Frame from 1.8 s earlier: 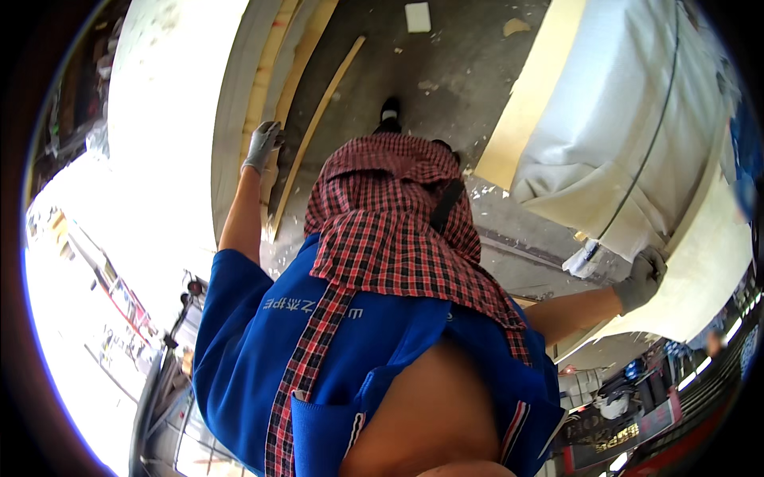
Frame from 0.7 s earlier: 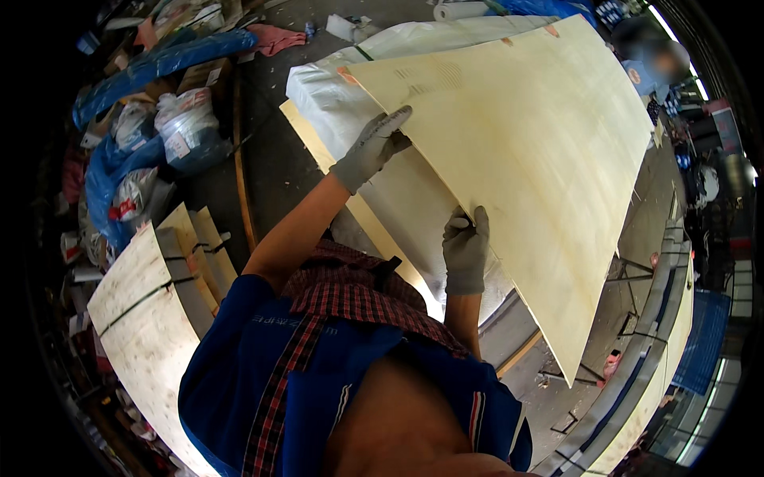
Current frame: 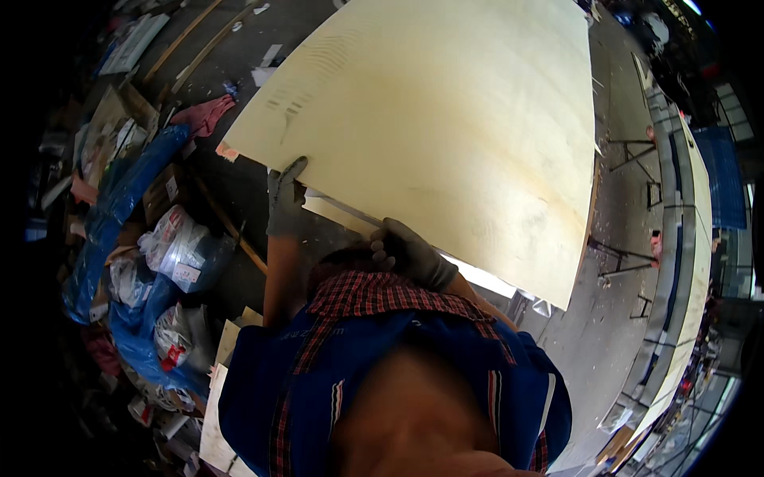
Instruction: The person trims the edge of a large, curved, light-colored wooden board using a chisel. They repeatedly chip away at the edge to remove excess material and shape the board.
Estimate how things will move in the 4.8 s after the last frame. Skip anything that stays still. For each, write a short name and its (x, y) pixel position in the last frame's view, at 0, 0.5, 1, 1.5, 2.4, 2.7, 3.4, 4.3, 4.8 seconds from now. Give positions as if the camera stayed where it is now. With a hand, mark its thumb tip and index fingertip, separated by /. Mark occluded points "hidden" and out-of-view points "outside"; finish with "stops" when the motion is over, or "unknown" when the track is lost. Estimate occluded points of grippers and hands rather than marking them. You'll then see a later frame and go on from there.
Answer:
large light plywood sheet: (454, 107) (498, 131) (498, 148) (486, 133) (443, 96) (431, 98) (464, 87) (520, 143) (540, 156)
left hand: (302, 161)/(298, 149) (296, 178)/(298, 177) (273, 169)/(281, 170) (271, 178)/(280, 178) (276, 138)/(268, 144) (271, 139)/(266, 143) (257, 144)/(253, 145) (437, 153)/(430, 127) (489, 221)/(498, 199)
right hand: (391, 219)/(377, 237) (581, 275)/(575, 272) (567, 288)/(561, 290) (567, 285)/(558, 289) (518, 180)/(523, 176) (490, 195)/(504, 185) (479, 200)/(496, 190) (536, 230)/(546, 227) (558, 274)/(555, 278)

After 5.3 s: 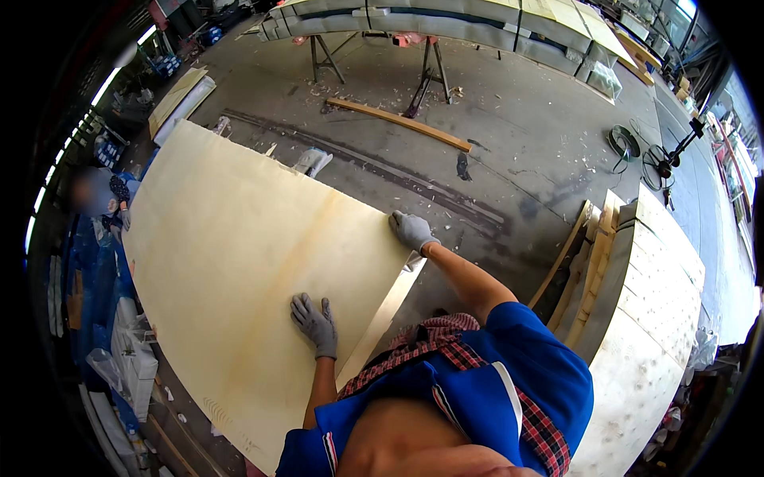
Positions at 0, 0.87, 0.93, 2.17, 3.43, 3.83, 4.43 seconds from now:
large light plywood sheet: (236, 265) (203, 308) stops
left hand: (328, 298)/(305, 292) (341, 242)/(316, 251) (343, 242)/(318, 251) (355, 224)/(345, 245) (329, 105)/(331, 114) (344, 112)/(343, 115) (329, 95)/(332, 100)
right hand: (393, 217)/(397, 219) (579, 281)/(578, 286) (579, 274)/(578, 278) (475, 135)/(476, 139) (357, 18)/(355, 23) outside outside

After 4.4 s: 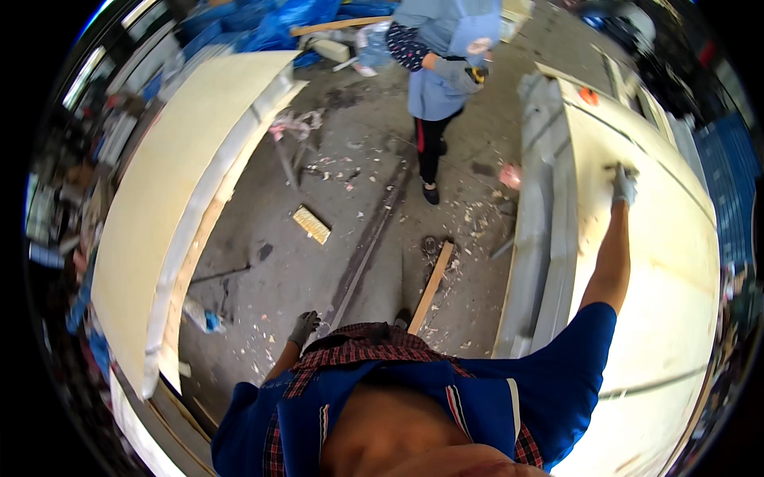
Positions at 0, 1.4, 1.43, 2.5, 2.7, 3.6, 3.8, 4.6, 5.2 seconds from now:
dark metal pliers: (621, 168) (410, 122) (396, 123) (269, 117) (262, 116) (266, 133) (267, 137) (267, 126) (267, 126)
left hand: (309, 318)/(311, 321) (260, 206)/(264, 207) (256, 199)/(259, 200) (217, 124)/(209, 128) (221, 120)/(211, 123) stops
right hand: (603, 161)/(616, 173) (410, 105)/(403, 104) (398, 105)/(390, 107) (270, 121)/(273, 124) (263, 120)/(266, 121) (270, 136)/(270, 135) (268, 140)/(268, 137) (269, 132)/(273, 131) (272, 129)/(274, 129)

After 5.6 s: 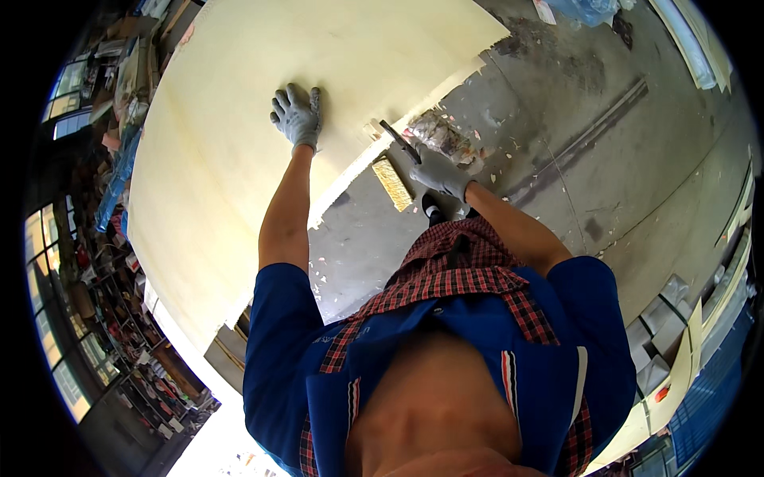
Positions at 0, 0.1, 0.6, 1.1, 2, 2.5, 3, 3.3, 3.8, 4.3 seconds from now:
dark metal pliers: (403, 144) (400, 140) (401, 138) (396, 152) (394, 151) (382, 162) (399, 159) (423, 139) (423, 178) (415, 143)
left hand: (318, 90)/(288, 85) (318, 90)/(289, 84) (318, 93)/(289, 87) (318, 91)/(289, 85) (296, 95)/(273, 87) (303, 95)/(278, 88) (318, 92)/(291, 87) stops
right hand: (415, 169)/(419, 158) (414, 165)/(419, 157) (411, 145)/(412, 137) (404, 164)/(394, 166) (395, 164)/(388, 165) (381, 177)/(380, 181) (406, 177)/(395, 181) (423, 149)/(426, 143) (432, 206)/(425, 192) (421, 166)/(423, 161)

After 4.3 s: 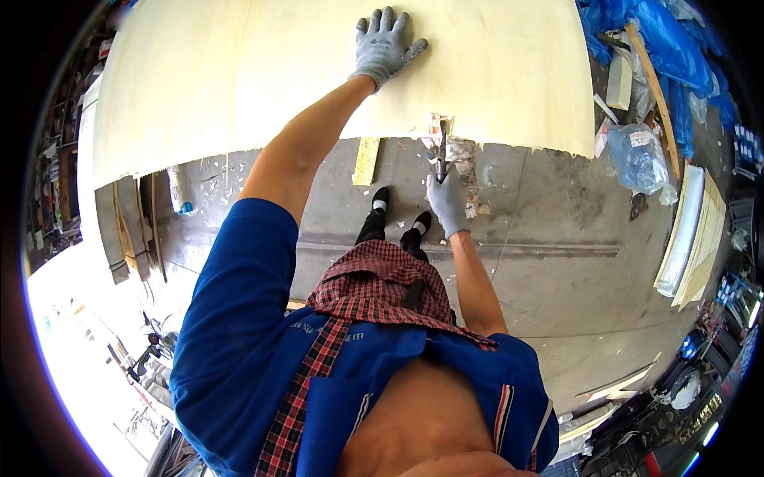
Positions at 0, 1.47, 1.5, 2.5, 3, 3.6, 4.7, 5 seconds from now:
dark metal pliers: (442, 155) (434, 191) (434, 201) (454, 147) (476, 142) (446, 149) (449, 156) (448, 149)
right hand: (430, 178)/(433, 174) (426, 217)/(416, 211) (426, 222)/(418, 213) (444, 175)/(445, 179) (483, 164)/(487, 173) (456, 163)/(451, 167) (437, 176)/(437, 176) (433, 168)/(432, 169)

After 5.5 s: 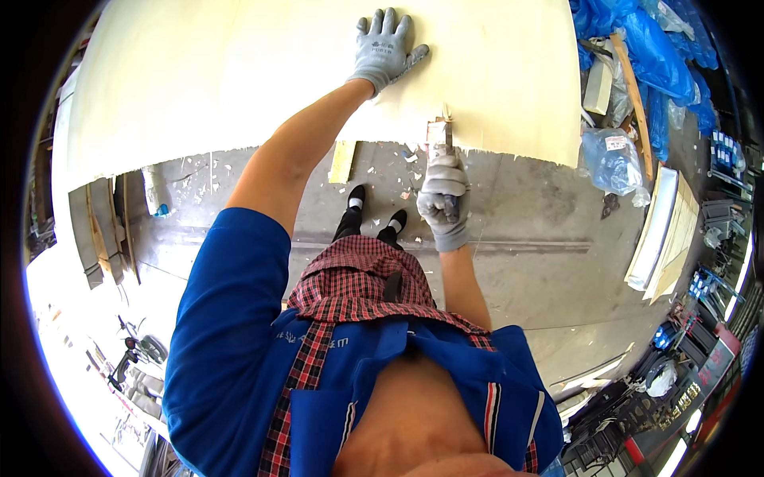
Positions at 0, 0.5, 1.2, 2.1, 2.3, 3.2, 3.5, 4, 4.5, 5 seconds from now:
dark metal pliers: (446, 161) (432, 153) (450, 163) (330, 149) (427, 170) (412, 170) (413, 154) (410, 152) (426, 175) (516, 176)
left hand: (424, 44)/(405, 13) (423, 47)/(405, 14) (421, 48)/(402, 15) (422, 50)/(404, 17) (418, 48)/(401, 15) (426, 129)/(435, 99) (434, 115)/(425, 95) (433, 105)/(423, 96) (424, 81)/(415, 76) (431, 98)/(422, 81)
right hand: (457, 159)/(454, 167) (418, 164)/(410, 170) (446, 167)/(440, 177) (333, 180)/(329, 182) (413, 204)/(407, 190) (409, 188)/(407, 187) (409, 172)/(406, 170) (408, 171)/(412, 160) (428, 175)/(417, 174) (508, 187)/(496, 173)

